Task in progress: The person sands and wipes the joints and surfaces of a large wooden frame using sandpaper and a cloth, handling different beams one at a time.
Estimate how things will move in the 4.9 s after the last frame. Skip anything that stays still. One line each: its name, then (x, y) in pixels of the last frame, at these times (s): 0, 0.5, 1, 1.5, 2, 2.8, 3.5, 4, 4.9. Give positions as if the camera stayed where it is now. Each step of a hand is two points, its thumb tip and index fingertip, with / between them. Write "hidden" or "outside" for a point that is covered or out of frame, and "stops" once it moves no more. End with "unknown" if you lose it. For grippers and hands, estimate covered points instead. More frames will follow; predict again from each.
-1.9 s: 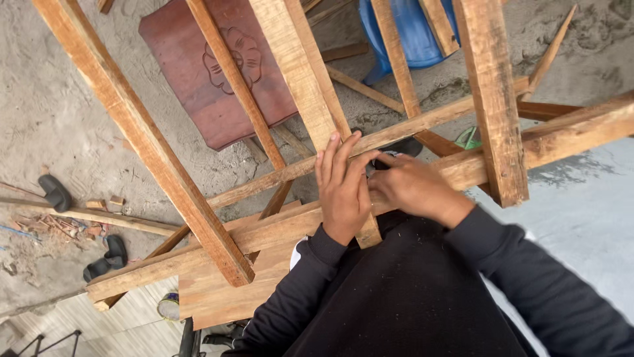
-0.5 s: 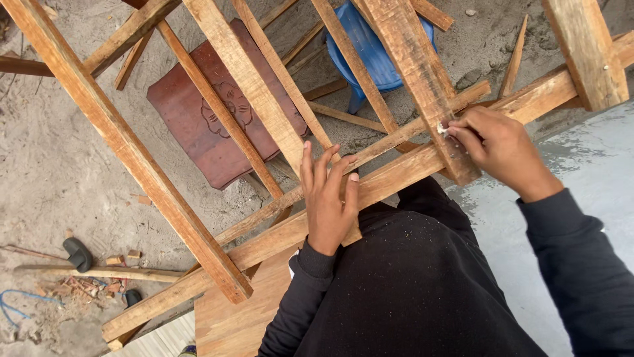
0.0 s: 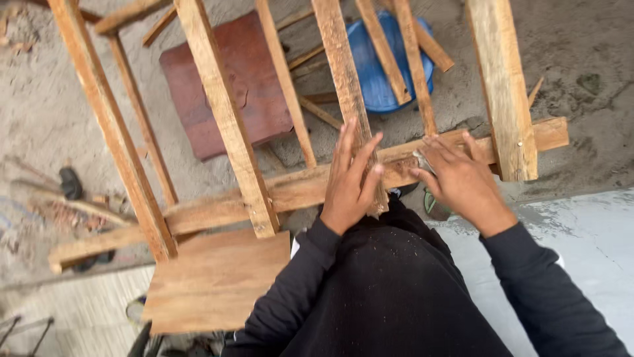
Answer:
small worn piece of reddish-brown and white sandpaper: (423, 162) (403, 160) (382, 159) (360, 157) (354, 172) (384, 165) (443, 129) (413, 149) hidden
left hand: (377, 169)/(377, 137) (380, 139)/(385, 108) (375, 141)/(385, 116) (351, 134)/(364, 116) (344, 123)/(360, 105) (371, 116)/(387, 93) (382, 132)/(398, 115) stops
right hand: (415, 172)/(422, 150) (405, 152)/(407, 159) (384, 164)/(392, 166) (365, 166)/(369, 157) (360, 171)/(369, 176) (380, 173)/(386, 175) (443, 140)/(454, 129) (414, 149)/(418, 149) (413, 142)/(426, 143)

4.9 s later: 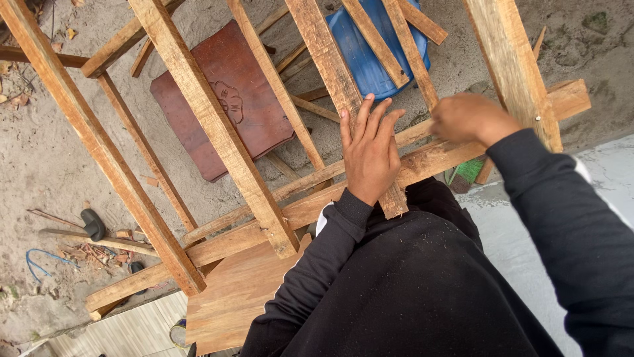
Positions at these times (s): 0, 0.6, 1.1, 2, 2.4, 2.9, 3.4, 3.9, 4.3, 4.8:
small worn piece of reddish-brown and white sandpaper: hidden hidden (483, 136) (451, 174) (423, 185) (489, 166) (483, 162) (478, 162) (444, 178) (465, 168)
left hand: (386, 134)/(400, 111) (384, 136)/(398, 111) (389, 132)/(402, 111) (391, 131)/(406, 114) (404, 135)/(409, 127) (415, 135)/(417, 128) stops
right hand: (422, 135)/(436, 133) (421, 139)/(437, 141) (477, 147)/(483, 150) (458, 169)/(450, 177) (431, 185)/(423, 182) (500, 165)/(499, 164) (481, 168)/(480, 157) (473, 163)/(461, 166) (442, 179)/(432, 180) (462, 167)/(455, 171)

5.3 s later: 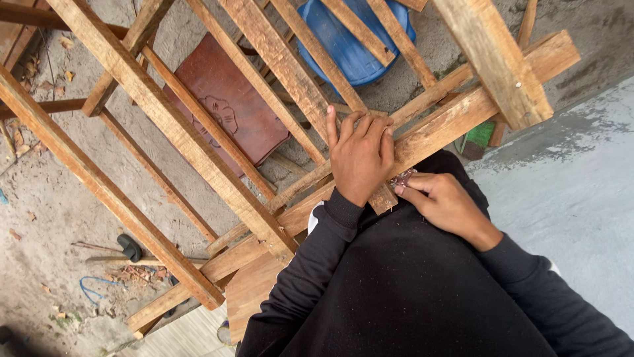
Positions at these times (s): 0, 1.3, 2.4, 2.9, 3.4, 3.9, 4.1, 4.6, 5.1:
small worn piece of reddish-brown and white sandpaper: (402, 180) (423, 189) hidden hidden hidden (451, 125) (468, 111) (522, 65) (499, 42)
left hand: (387, 129)/(388, 123) (379, 131)/(385, 124) (377, 126)/(386, 119) (376, 129)/(384, 122) (379, 127)/(389, 121) (382, 129)/(386, 127) (385, 131)/(388, 126) (381, 128)/(381, 119) (366, 126)/(369, 115)
right hand: (397, 192)/(399, 197) (421, 197)/(418, 203) (398, 154)/(407, 152) (418, 146)/(432, 150) (448, 141)/(448, 139) (457, 132)/(451, 134) (422, 141)/(421, 135) (521, 68)/(525, 67) (501, 37)/(507, 39)

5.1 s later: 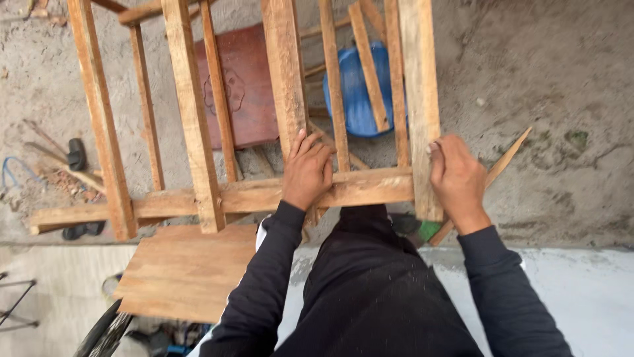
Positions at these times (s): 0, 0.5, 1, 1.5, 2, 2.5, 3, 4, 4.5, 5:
small worn piece of reddish-brown and white sandpaper: (431, 148) (457, 170) (464, 148) (440, 105) (418, 67) (398, 32) hidden hidden hidden hidden
left hand: (325, 155)/(331, 149) (336, 153)/(338, 149) (435, 164)/(410, 137) (421, 153)/(408, 133) (417, 156)/(402, 135) (419, 107)/(398, 114) (399, 91)/(407, 97) (402, 96)/(412, 102) (402, 93)/(411, 99) (404, 40)/(387, 52)
right hand: (434, 145)/(436, 149) (467, 173)/(466, 173) (467, 145)/(469, 136) (429, 72)/(424, 71) (419, 46)/(416, 51) (396, 42)/(385, 42) (390, 29)/(381, 36) (398, 23)/(383, 20) outside outside

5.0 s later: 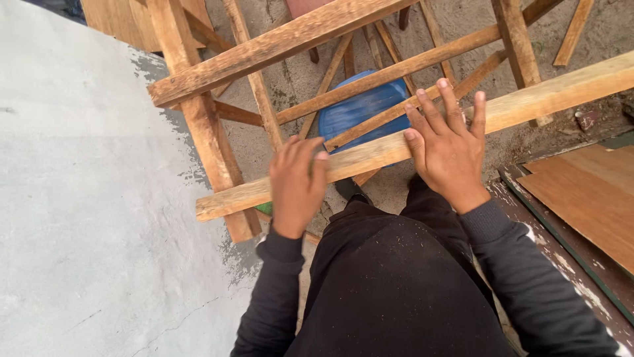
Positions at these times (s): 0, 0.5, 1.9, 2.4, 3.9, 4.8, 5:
small worn piece of reddish-brown and white sandpaper: hidden hidden (466, 123) (485, 114) hidden outside outside
left hand: (324, 153)/(320, 139) (415, 108)/(401, 105) (407, 112)/(396, 117) (409, 108)/(401, 120) (538, 97)/(525, 65) (588, 57)/(552, 82) (589, 58)/(553, 87)
right hand: (408, 129)/(411, 108) (495, 98)/(485, 78) (472, 134)/(463, 104) (491, 124)/(482, 101) (624, 60)/(623, 28) outside outside

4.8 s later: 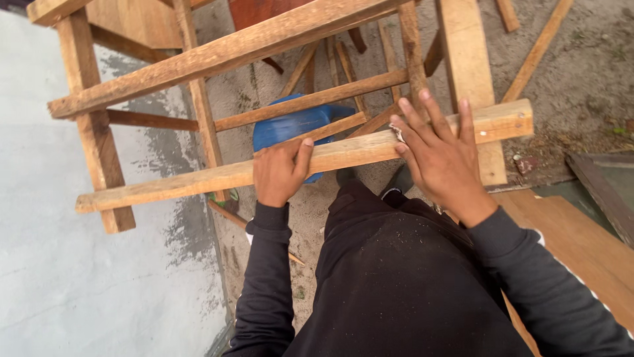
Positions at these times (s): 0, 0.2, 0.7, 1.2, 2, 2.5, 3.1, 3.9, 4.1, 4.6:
small worn piece of reddish-brown and white sandpaper: (398, 132) (480, 100) (494, 102) (431, 162) (424, 161) (429, 159) (401, 165) (356, 173) (391, 171) (406, 165)
left hand: (308, 140)/(304, 151) (311, 140)/(304, 155) (309, 143)/(306, 148) (308, 148)/(310, 147) (338, 156)/(342, 131) (333, 156)/(338, 132) (334, 153)/(338, 133) (330, 152)/(335, 132) stops
right hand: (401, 144)/(401, 116) (474, 107)/(474, 94) (489, 112)/(500, 97) (467, 152)/(448, 135) (450, 155)/(441, 134) (449, 156)/(444, 144) (405, 162)/(398, 152) (368, 171)/(365, 154) (404, 166)/(407, 143) (412, 160)/(415, 141)

